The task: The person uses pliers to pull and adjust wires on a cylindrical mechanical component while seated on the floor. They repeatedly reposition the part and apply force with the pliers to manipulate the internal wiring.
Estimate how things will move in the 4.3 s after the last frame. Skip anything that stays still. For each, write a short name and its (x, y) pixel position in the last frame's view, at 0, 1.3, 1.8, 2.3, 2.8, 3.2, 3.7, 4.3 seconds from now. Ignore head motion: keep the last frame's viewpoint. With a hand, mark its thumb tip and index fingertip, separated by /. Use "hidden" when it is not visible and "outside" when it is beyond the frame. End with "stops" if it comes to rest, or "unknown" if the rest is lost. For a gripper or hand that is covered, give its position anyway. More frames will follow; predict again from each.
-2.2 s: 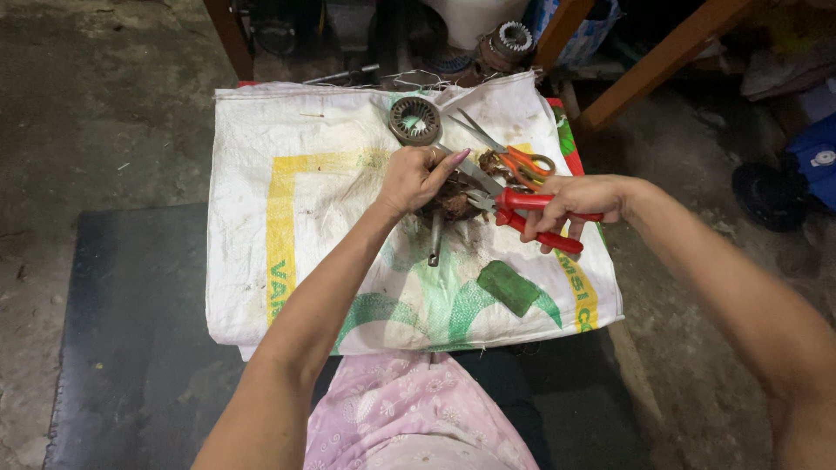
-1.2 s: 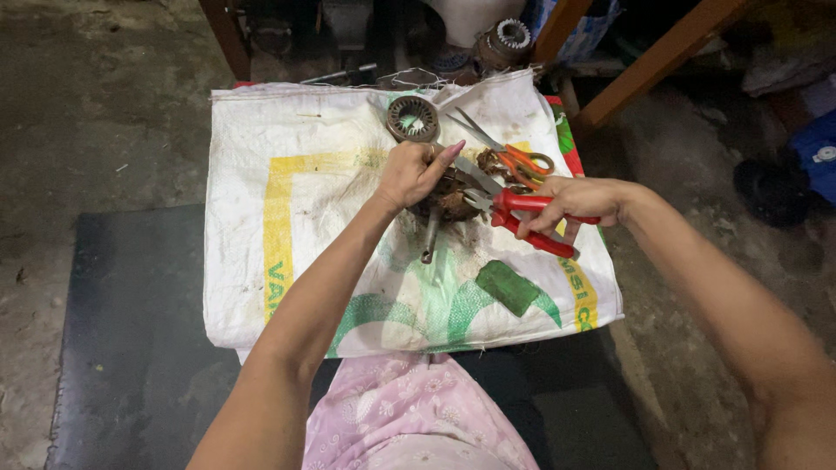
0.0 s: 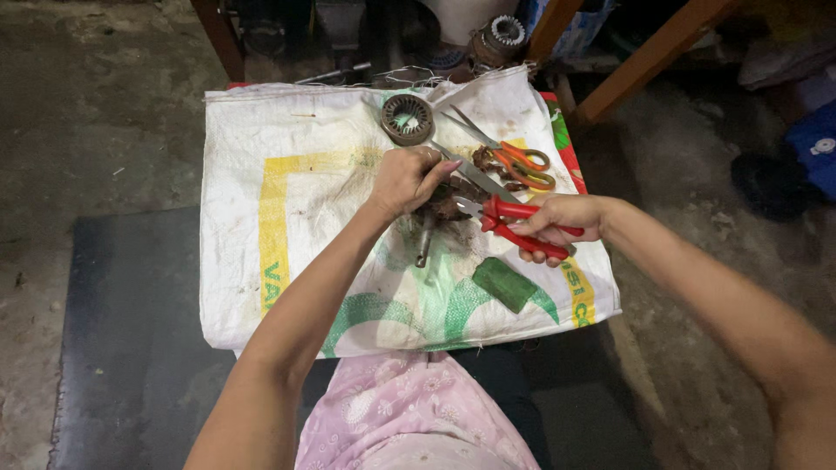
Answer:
red-handled pliers: (507, 219) (506, 214) (502, 205) (498, 197) (495, 196) (495, 191) (492, 188) (483, 192)
dark round motor core with shaft: (435, 200) (438, 195) (434, 187) (433, 182) (432, 182) (433, 178) (432, 176) (425, 180)
left hand: (458, 164)/(435, 177) (453, 134)/(427, 164) (444, 127)/(415, 163) (432, 117)/(416, 154) (429, 112)/(411, 155) (428, 108)/(410, 151) (428, 105)/(409, 148) (418, 114)/(406, 151)
right hand: (515, 230)/(498, 237) (522, 232)/(522, 222) (521, 224)/(521, 210) (516, 219)/(518, 203) (515, 217)/(519, 199) (510, 215)/(519, 192) (502, 211)/(514, 186) (497, 213)/(511, 180)

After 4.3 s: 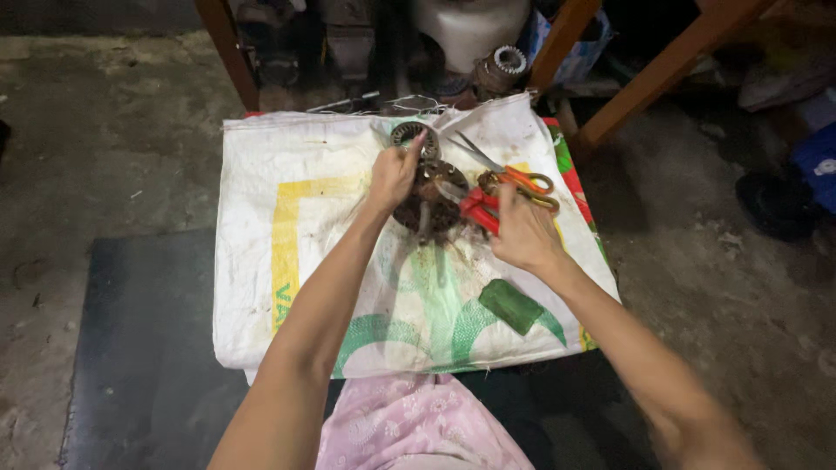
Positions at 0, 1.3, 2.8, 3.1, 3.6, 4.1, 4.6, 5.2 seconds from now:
red-handled pliers: (485, 211) (511, 226) (507, 233) (502, 231) (494, 222) (482, 223) (491, 230) (487, 244)
left hand: (422, 137)/(410, 172) (448, 160)/(425, 191) (446, 161)/(433, 186) (438, 153)/(426, 179) (421, 146)/(417, 173) (419, 140)/(415, 172) (432, 151)/(415, 188) (429, 149)/(417, 180)
right hand: (498, 232)/(511, 200) (532, 250)/(517, 247) (511, 266)/(515, 261) (515, 258)/(515, 249) (514, 245)/(510, 226) (485, 246)/(500, 220) (509, 252)/(505, 235) (492, 274)/(485, 269)

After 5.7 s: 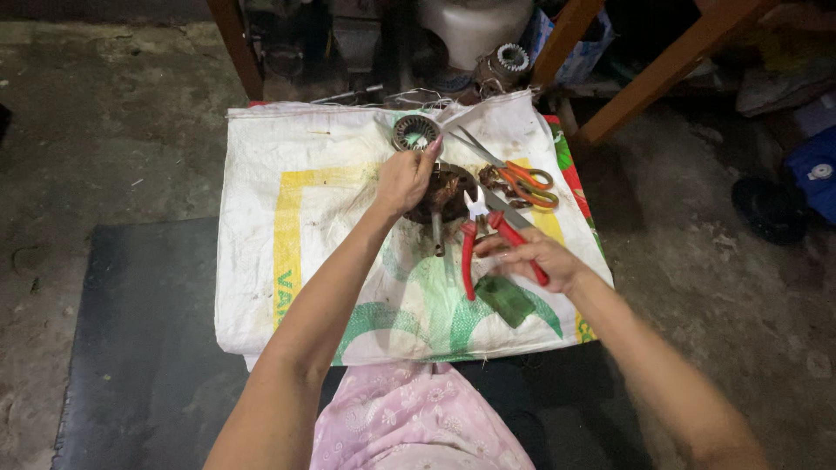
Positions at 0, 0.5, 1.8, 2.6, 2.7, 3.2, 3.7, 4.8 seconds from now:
red-handled pliers: (486, 238) (481, 230) (507, 195) (492, 226) (490, 227) (493, 221) (491, 233) (501, 231)
left hand: (437, 143)/(423, 174) (434, 143)/(422, 174) (448, 150)/(429, 179) (428, 144)/(427, 165) (428, 143)/(431, 160) (442, 155)/(438, 159) (453, 163)/(434, 178) (446, 161)/(437, 169)
right hand: (506, 256)/(490, 244) (492, 254)/(470, 228) (497, 213)/(514, 213) (480, 239)/(496, 217) (491, 245)/(499, 234) (484, 234)/(494, 227) (482, 253)/(499, 241) (492, 251)/(513, 261)

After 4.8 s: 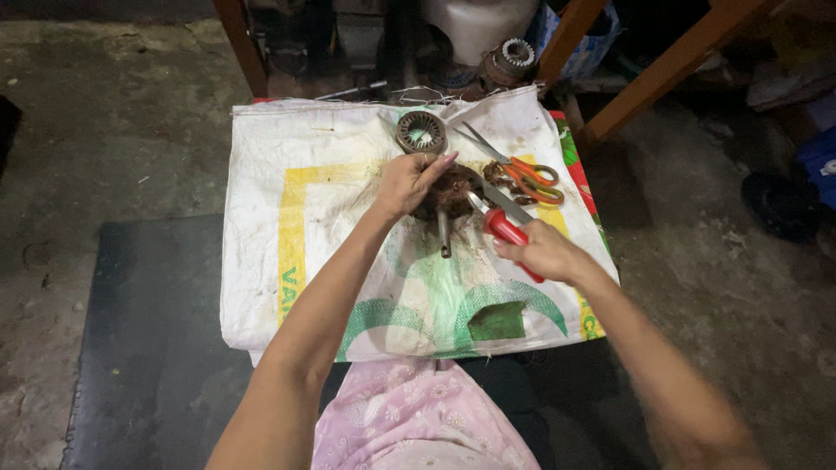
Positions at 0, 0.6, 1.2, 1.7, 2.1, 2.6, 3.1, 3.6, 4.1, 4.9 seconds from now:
red-handled pliers: (506, 230) (514, 200) (516, 195) (521, 195) (523, 199) (513, 212) (498, 219) (497, 223) (504, 228) (505, 234)
left hand: (451, 160)/(442, 168) (461, 162)/(448, 171) (465, 165)/(455, 175) (477, 174)/(457, 184) (476, 172)/(462, 180) (453, 158)/(441, 177) (442, 147)/(425, 176) (442, 153)/(442, 152) stops
right hand: (497, 250)/(518, 261) (503, 222)/(509, 220) (507, 214)/(536, 219) (513, 203)/(535, 214) (513, 218)/(533, 220) (507, 242)/(522, 225) (507, 238)/(508, 215) (487, 238)/(509, 240) (493, 246)/(509, 254) (496, 253)/(515, 254)

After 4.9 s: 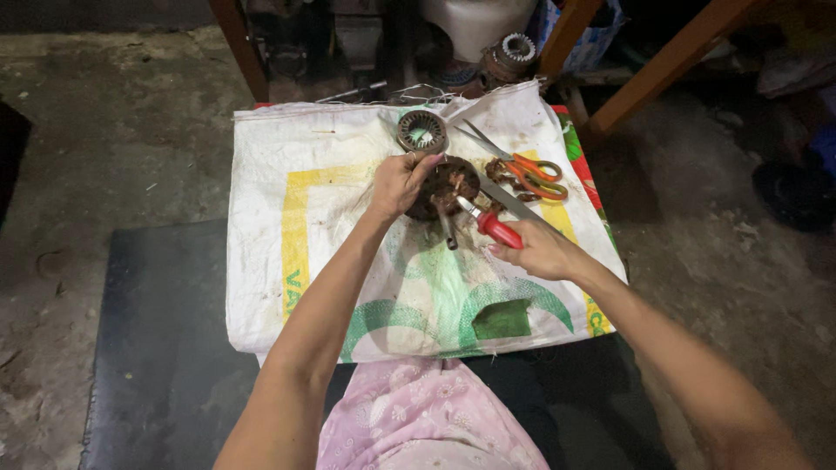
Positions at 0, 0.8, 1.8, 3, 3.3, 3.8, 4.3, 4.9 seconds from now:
red-handled pliers: (500, 231) (535, 198) (531, 230) (500, 201) (497, 199) (497, 201) (511, 187) (501, 183)
clump of copper wire: (453, 187) (503, 165) (489, 173) stops
left hand: (437, 157)/(437, 155) (427, 156)/(427, 165) (427, 131)/(416, 169) (428, 134)/(421, 166) (429, 134)/(421, 169) (429, 136)/(422, 172) (434, 134)/(425, 170) (443, 136)/(427, 170)
right hand: (491, 251)/(511, 251) (524, 198)/(522, 200) (530, 250)/(530, 253) (515, 222)/(528, 199) (514, 225)/(525, 204) (513, 230)/(523, 211) (513, 210)/(525, 205) (500, 202)/(518, 199)

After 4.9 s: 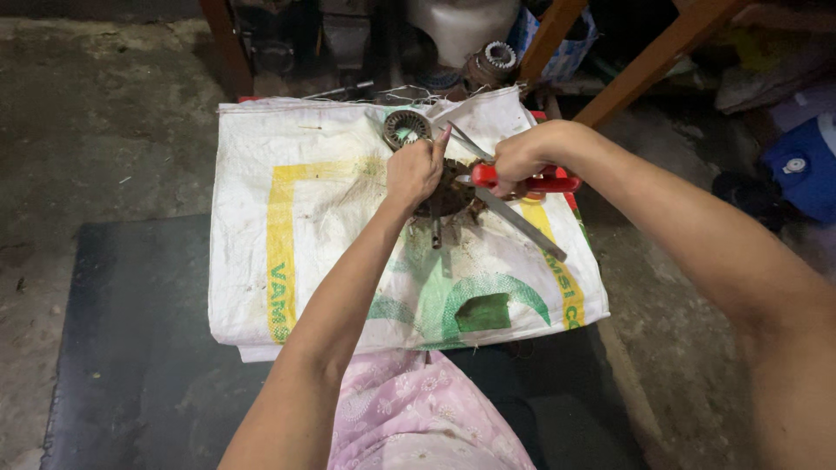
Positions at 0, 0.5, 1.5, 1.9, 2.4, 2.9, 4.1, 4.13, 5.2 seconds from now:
red-handled pliers: (503, 179) (505, 177) (511, 181) (508, 187) (501, 196) (500, 198) (505, 181) (505, 181) (503, 189)
left hand: (447, 132)/(429, 165) (445, 129)/(432, 163) (464, 137)/(444, 168) (450, 132)/(433, 166) (435, 134)/(426, 165) (431, 131)/(425, 165) (452, 139)/(436, 169) (451, 139)/(437, 169) (431, 130)/(420, 164)
right hand: (502, 198)/(518, 195) (506, 199)/(521, 191) (504, 201)/(529, 200) (500, 213)/(524, 207) (501, 224)/(518, 209) (511, 216)/(509, 194) (498, 202)/(525, 199) (498, 203)/(521, 200) (514, 204)/(518, 191)

